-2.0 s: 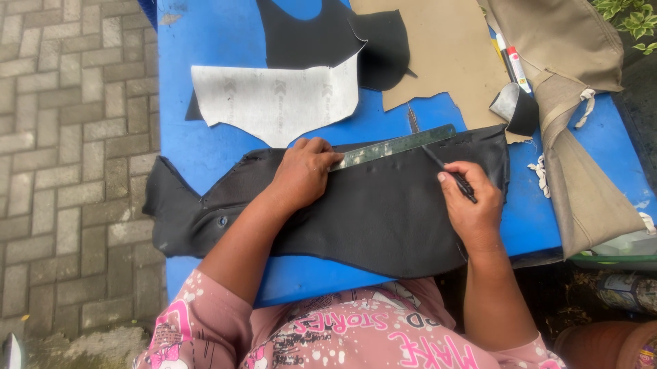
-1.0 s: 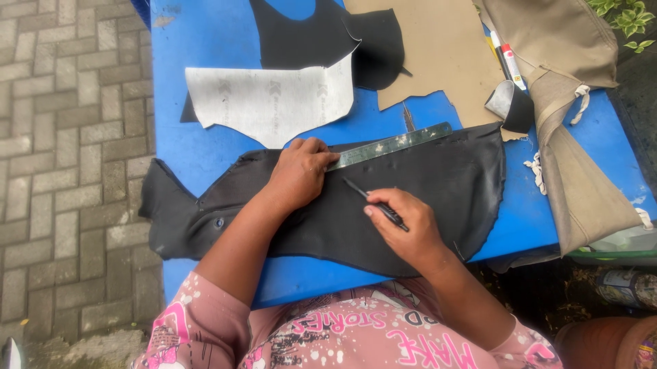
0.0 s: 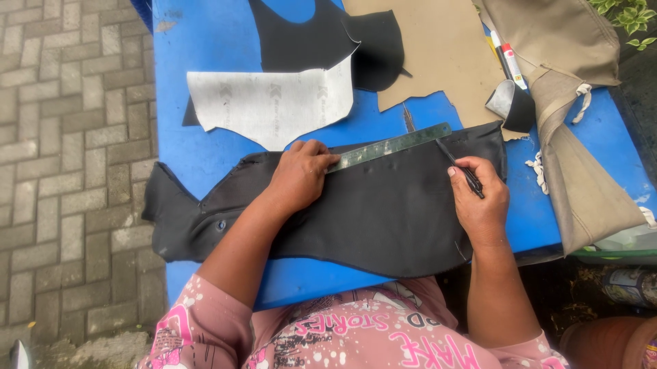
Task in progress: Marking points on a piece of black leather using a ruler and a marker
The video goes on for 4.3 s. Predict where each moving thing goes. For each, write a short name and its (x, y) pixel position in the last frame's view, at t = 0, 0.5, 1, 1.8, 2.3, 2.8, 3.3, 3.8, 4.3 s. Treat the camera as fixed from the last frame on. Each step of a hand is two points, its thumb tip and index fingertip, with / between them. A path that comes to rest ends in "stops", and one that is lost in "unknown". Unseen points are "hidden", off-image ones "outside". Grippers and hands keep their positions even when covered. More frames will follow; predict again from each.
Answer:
black marker pen: (460, 168) (462, 170) (395, 196) (409, 193) (467, 184) (413, 202) (408, 192) (461, 181) (450, 187)
right hand: (453, 169)/(458, 164) (454, 170)/(460, 164) (386, 198)/(388, 192) (402, 196)/(403, 189) (461, 184)/(465, 178) (404, 205)/(406, 197) (403, 195)/(404, 188) (452, 180)/(458, 176) (440, 187)/(447, 183)

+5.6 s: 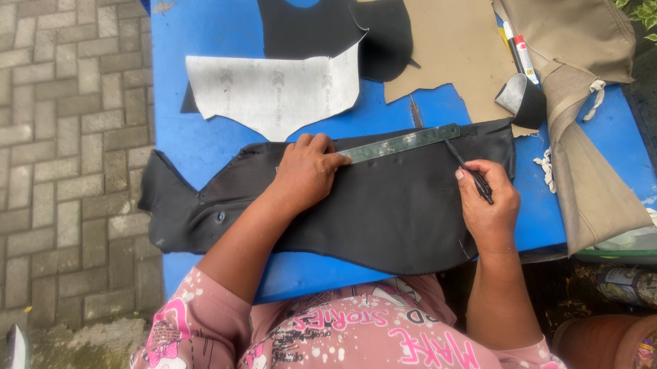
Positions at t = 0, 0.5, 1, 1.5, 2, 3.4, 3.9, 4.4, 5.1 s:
black marker pen: (468, 171) (435, 184) (424, 181) (462, 169) (455, 174) (473, 159) (395, 193) (409, 183) (462, 175)
right hand: (461, 170)/(468, 165) (426, 183)/(432, 177) (416, 185)/(421, 177) (454, 170)/(459, 164) (446, 174)/(452, 168) (465, 158)/(472, 153) (387, 198)/(390, 188) (402, 187)/(405, 178) (452, 173)/(458, 167)

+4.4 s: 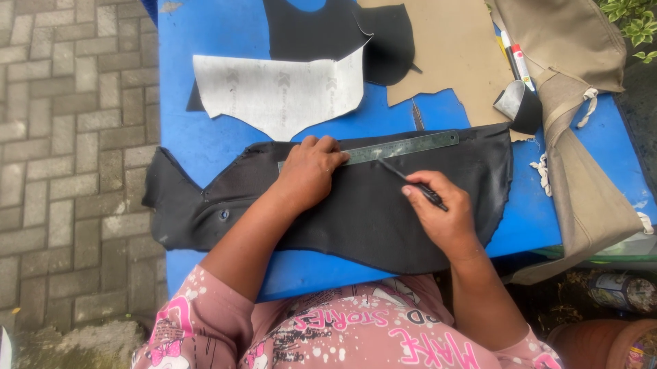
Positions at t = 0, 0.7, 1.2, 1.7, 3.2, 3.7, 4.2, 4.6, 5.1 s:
black marker pen: (413, 184) (463, 177) (359, 202) (420, 190) (401, 187) (474, 179) (455, 184) (362, 200) (449, 182)
right hand: (405, 189)/(408, 180) (453, 176)/(460, 170) (352, 205)/(350, 195) (415, 195)/(415, 184) (395, 193)/(396, 182) (469, 180)/(475, 172) (442, 186)/(447, 178) (354, 202)/(352, 192) (442, 184)/(445, 176)

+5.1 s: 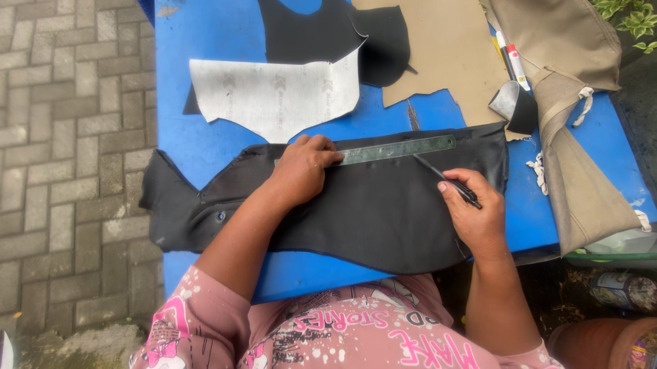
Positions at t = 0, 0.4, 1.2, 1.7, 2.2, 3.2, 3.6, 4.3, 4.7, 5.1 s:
black marker pen: (448, 181) (467, 177) (374, 191) (453, 178) (469, 173) (389, 186) (450, 175) (398, 191) (374, 192) (436, 177)
right hand: (441, 184)/(444, 175) (461, 179)/(466, 171) (370, 197)/(369, 187) (446, 180)/(451, 171) (461, 174)/(468, 166) (385, 192)/(385, 181) (443, 180)/(448, 170) (391, 196)/(392, 187) (368, 197)/(367, 186) (431, 180)/(434, 170)

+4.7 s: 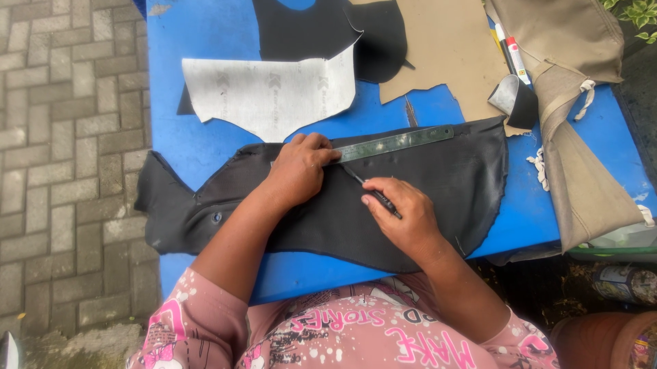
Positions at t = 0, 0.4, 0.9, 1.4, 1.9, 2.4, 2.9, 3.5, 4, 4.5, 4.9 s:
black marker pen: (372, 191) (435, 174) (473, 165) (365, 200) (427, 176) (468, 165) (397, 190) (410, 178) (470, 163) (405, 192) (407, 179)
right hand: (366, 196)/(365, 185) (429, 178)/(432, 168) (466, 167)/(473, 159) (359, 206)/(355, 194) (422, 182)/(424, 171) (460, 169)/(467, 158) (390, 200)/(390, 189) (405, 185)/(406, 174) (461, 168)/(468, 158) (398, 197)/(400, 187) (401, 186)/(402, 174)

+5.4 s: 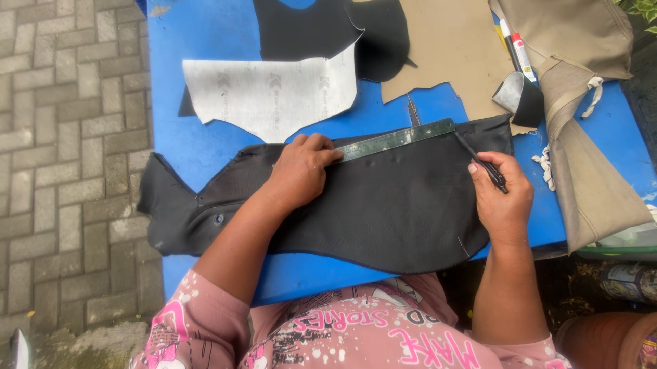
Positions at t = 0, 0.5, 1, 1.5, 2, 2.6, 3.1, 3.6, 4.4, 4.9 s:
metal ruler: (383, 142) (379, 144) (384, 138) (379, 141) (359, 145) (368, 146) (358, 156) (356, 159) (367, 154) (354, 157)
black marker pen: (480, 162) (393, 162) (362, 174) (471, 118) (366, 173) (459, 125) (389, 158) (377, 168) (433, 130) (373, 162)
left hand: (322, 158)/(337, 157) (324, 157)/(336, 155) (318, 158)/(334, 154) (319, 163)/(339, 149) (317, 158)/(334, 145) (310, 164)/(320, 153) (316, 167)/(326, 156) (316, 171)/(321, 157) (313, 163)/(327, 155) (307, 169)/(327, 155)
right hand: (473, 165)/(480, 156) (381, 169)/(386, 156) (345, 182)/(346, 179) (458, 127)/(457, 125) (365, 183)/(359, 181) (453, 138)/(450, 131) (376, 168)/(380, 161) (364, 177)/(367, 171) (419, 135)/(422, 130) (367, 169)/(364, 167)

